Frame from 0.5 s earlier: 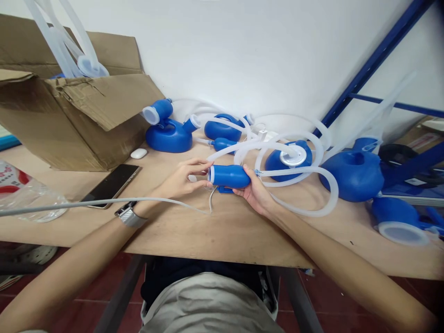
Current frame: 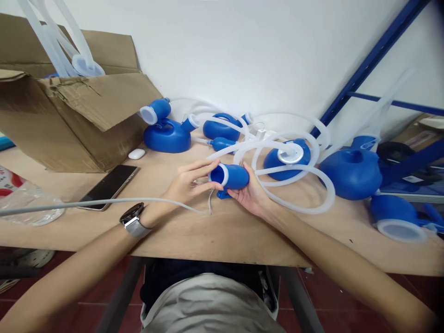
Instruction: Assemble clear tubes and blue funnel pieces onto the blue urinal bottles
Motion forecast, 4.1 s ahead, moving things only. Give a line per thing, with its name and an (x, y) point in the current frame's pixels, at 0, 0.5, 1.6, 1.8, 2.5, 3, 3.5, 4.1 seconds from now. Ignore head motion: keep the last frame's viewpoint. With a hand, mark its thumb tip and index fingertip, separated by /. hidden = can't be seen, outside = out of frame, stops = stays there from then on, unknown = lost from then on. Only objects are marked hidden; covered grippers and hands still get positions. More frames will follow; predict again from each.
blue handled funnel with clear tube: (232, 178) (230, 166) (224, 194) (226, 193) (232, 186) (228, 185) (219, 174) (224, 180)
white plastic ring: (219, 175) (212, 162) hidden hidden hidden hidden hidden hidden
translucent white cap with strap: (190, 181) (189, 183) (204, 205) (205, 204) (212, 195) (208, 193) (197, 179) (204, 189)
left hand: (220, 189)/(222, 163) (202, 188)/(196, 176) (222, 211)/(223, 183) (221, 217)/(225, 189) (228, 206)/(235, 180) (223, 198)/(227, 182) (212, 179)/(213, 167) (219, 193)/(221, 174)
right hand: (242, 163)/(229, 168) (234, 170)/(237, 163) (228, 179)/(222, 185) (229, 178)/(221, 185) (234, 170)/(226, 177) (238, 164)/(219, 182) (241, 180)/(236, 189) (219, 201)/(229, 181)

